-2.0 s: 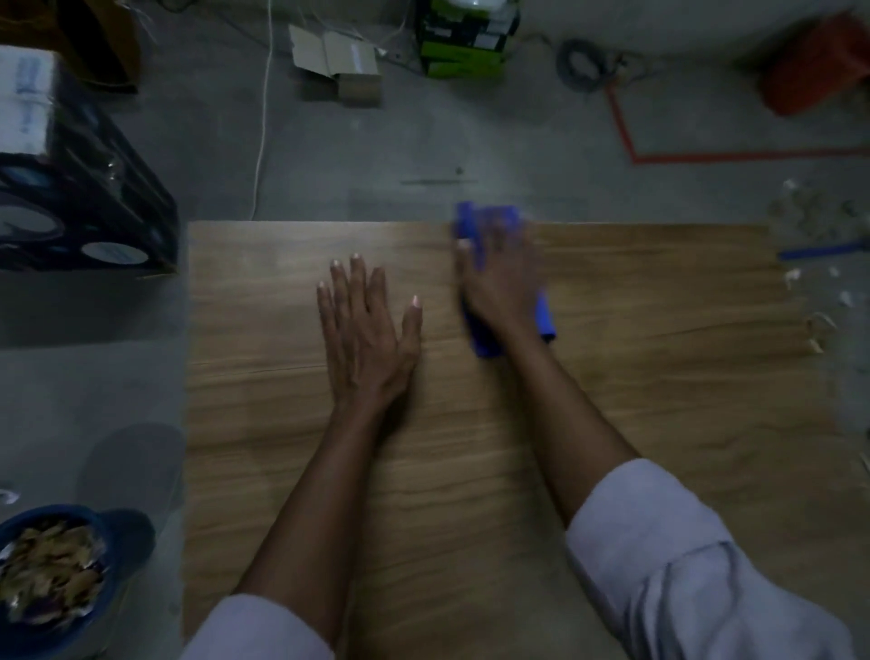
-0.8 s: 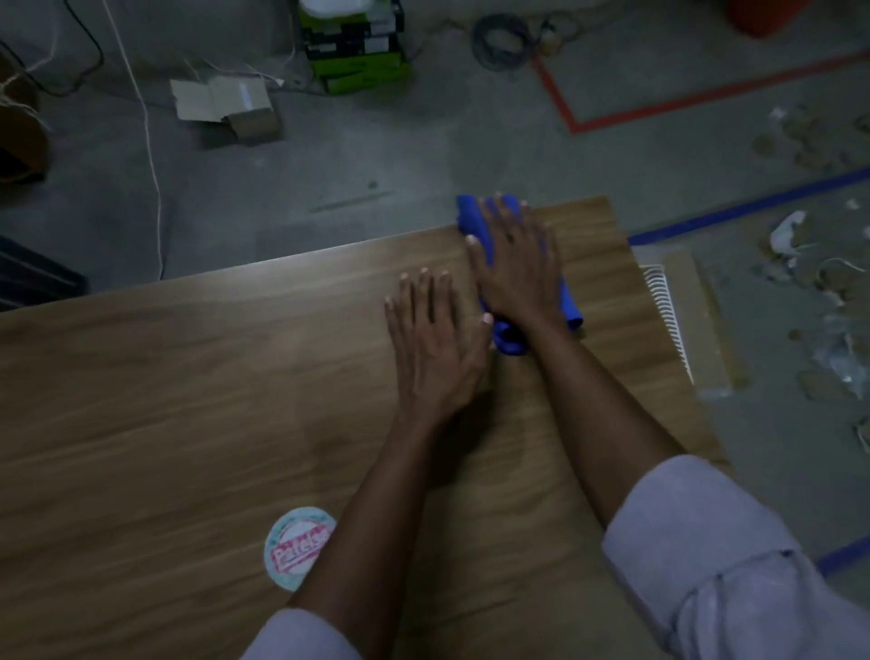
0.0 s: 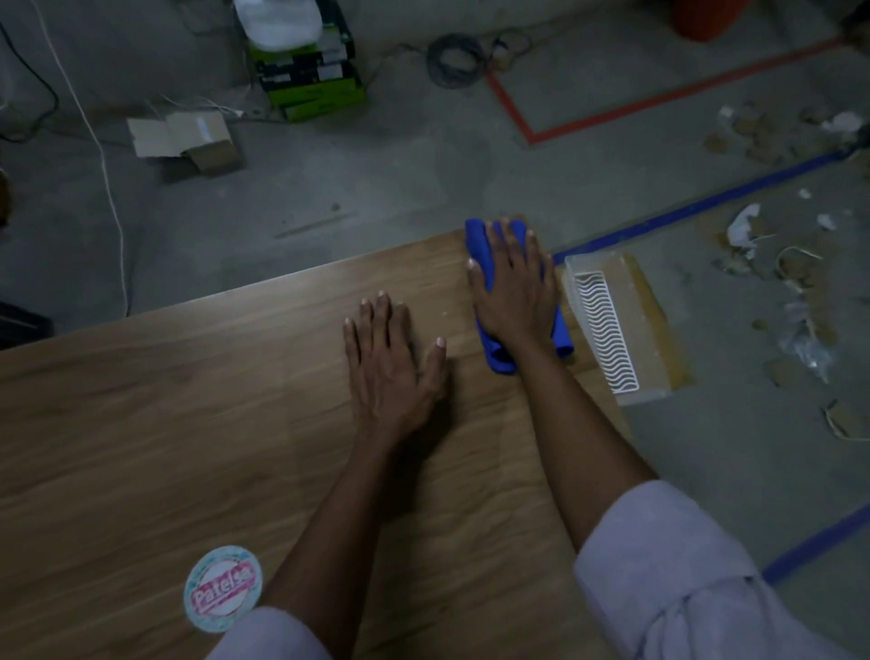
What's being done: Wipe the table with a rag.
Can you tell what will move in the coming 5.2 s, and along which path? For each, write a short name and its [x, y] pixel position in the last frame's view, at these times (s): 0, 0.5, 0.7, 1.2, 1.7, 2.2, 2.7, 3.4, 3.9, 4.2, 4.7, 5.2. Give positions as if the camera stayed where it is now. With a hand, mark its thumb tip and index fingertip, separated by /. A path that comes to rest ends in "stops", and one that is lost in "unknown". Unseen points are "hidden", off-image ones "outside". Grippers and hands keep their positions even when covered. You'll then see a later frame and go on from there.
blue rag: [515, 295] [549, 395] [516, 349] [612, 508] [633, 583] [553, 569] outside outside outside outside [526, 578] [564, 530]
left hand: [435, 340]/[396, 302] [439, 355]/[418, 313] [456, 362]/[435, 323] [506, 452]/[481, 402] [510, 484]/[484, 431] [493, 622]/[479, 556] outside outside outside outside outside/[314, 655] [314, 620]/[296, 570]
right hand: [476, 267]/[499, 232] [521, 348]/[560, 323] [478, 313]/[509, 282] [598, 451]/[645, 440] [609, 530]/[653, 500] [507, 536]/[538, 481] outside/[651, 615] outside outside outside/[461, 643] [461, 560]/[474, 507] [511, 492]/[545, 447]

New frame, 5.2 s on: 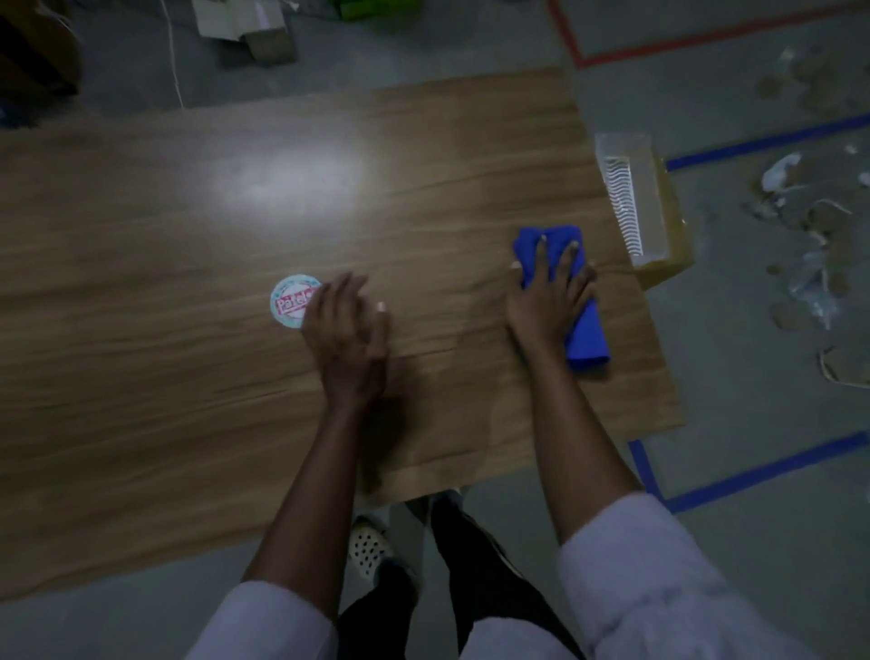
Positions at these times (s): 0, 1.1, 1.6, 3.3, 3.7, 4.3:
blue rag: [561, 297] [201, 299] [160, 390] outside outside outside
left hand: [372, 303]/[359, 280] [139, 342]/[128, 329] outside outside unknown
right hand: [524, 261]/[556, 233] [153, 335]/[133, 300] [114, 413]/[102, 366] outside unknown

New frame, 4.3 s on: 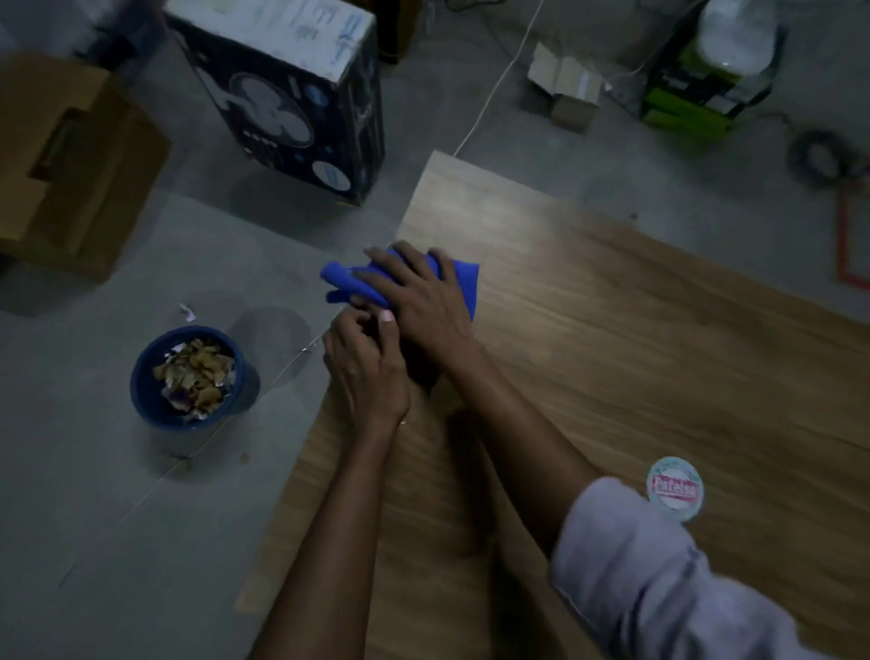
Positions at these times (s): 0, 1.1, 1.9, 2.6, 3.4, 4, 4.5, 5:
blue rag: [405, 286] [835, 342] outside outside outside outside outside outside
left hand: [385, 313]/[373, 314] [748, 359]/[716, 323] outside outside outside outside outside outside
right hand: [362, 303]/[354, 273] [809, 319]/[824, 294] outside outside outside outside outside outside

